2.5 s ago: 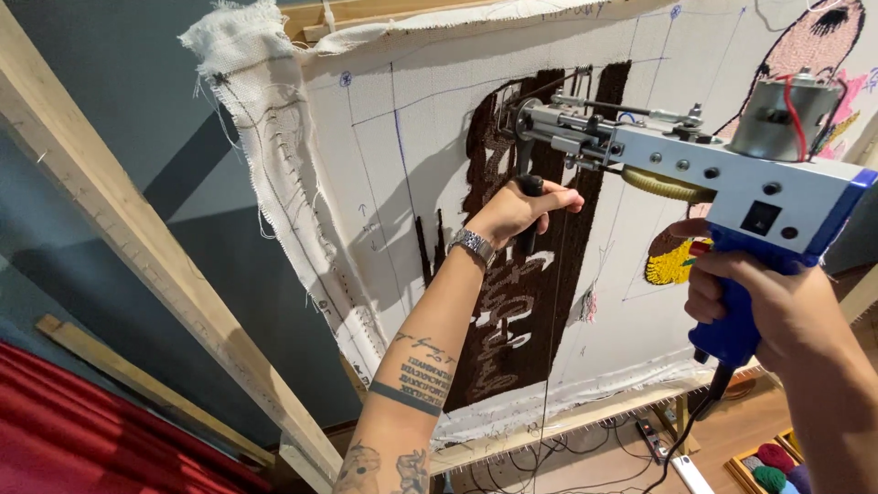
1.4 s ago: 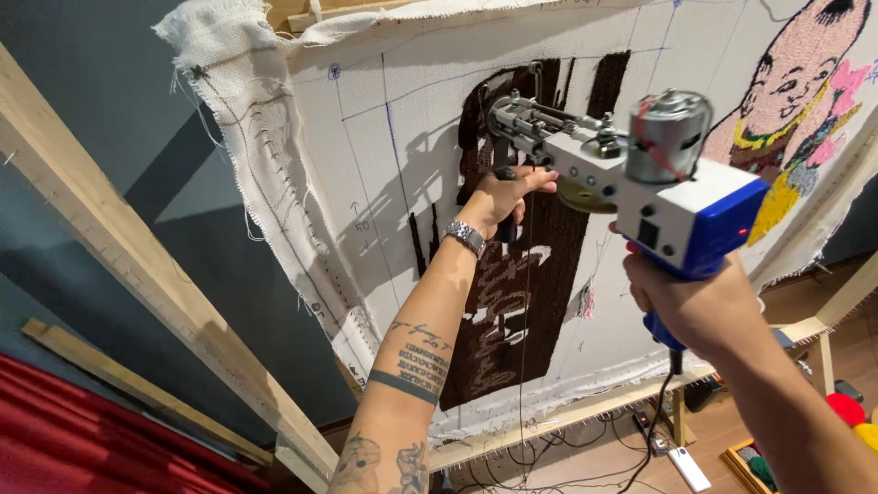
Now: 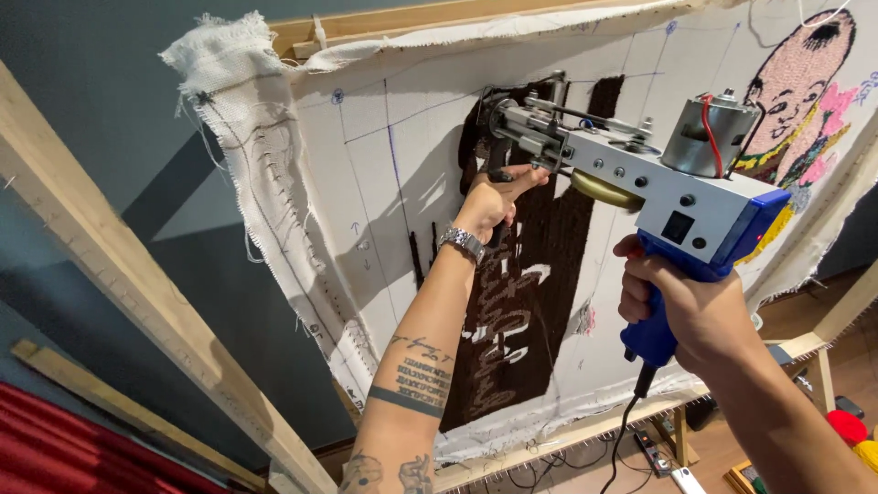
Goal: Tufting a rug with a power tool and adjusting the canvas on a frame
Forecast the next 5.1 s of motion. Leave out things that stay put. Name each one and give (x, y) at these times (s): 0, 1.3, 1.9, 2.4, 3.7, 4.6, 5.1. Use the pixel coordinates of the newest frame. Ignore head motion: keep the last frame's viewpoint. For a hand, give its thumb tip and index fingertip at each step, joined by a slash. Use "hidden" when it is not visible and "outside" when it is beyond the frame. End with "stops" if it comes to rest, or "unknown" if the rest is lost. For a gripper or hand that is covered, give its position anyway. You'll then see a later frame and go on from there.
blue and silver tufting gun: (658, 192) (797, 201) (723, 206) (698, 196) (673, 191) (719, 197) (818, 206)
left hand: (522, 210)/(535, 173) (610, 198)/(614, 202) (581, 236)/(577, 236) (575, 228)/(569, 229) (557, 188)/(562, 182) (592, 193)/(600, 191) (632, 188)/(643, 195)
right hand: (627, 262)/(621, 258) (756, 300)/(726, 262) (703, 292)/(679, 268) (683, 286)/(664, 256) (648, 264)/(639, 263) (705, 296)/(676, 255) (784, 315)/(746, 261)

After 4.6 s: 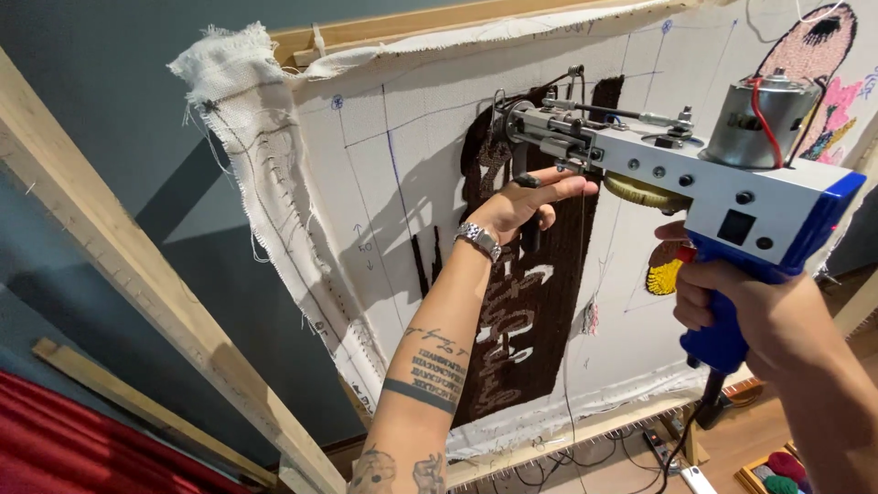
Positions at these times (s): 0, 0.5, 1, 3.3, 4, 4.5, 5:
blue and silver tufting gun: (700, 185) (792, 191) (710, 290) (501, 396) (597, 374) (657, 409) (690, 405)
left hand: (580, 183)/(590, 182) (617, 178)/(630, 185) (585, 300)/(592, 292) (424, 417)/(423, 418) (494, 392)/(500, 395) (556, 429)/(554, 426) (578, 423)/(580, 420)
right hand: (683, 279)/(657, 241) (758, 296)/(724, 245) (754, 366)/(693, 340) (676, 232)/(672, 230) (676, 449)/(643, 427) (675, 454)/(685, 464) (714, 463)/(717, 468)

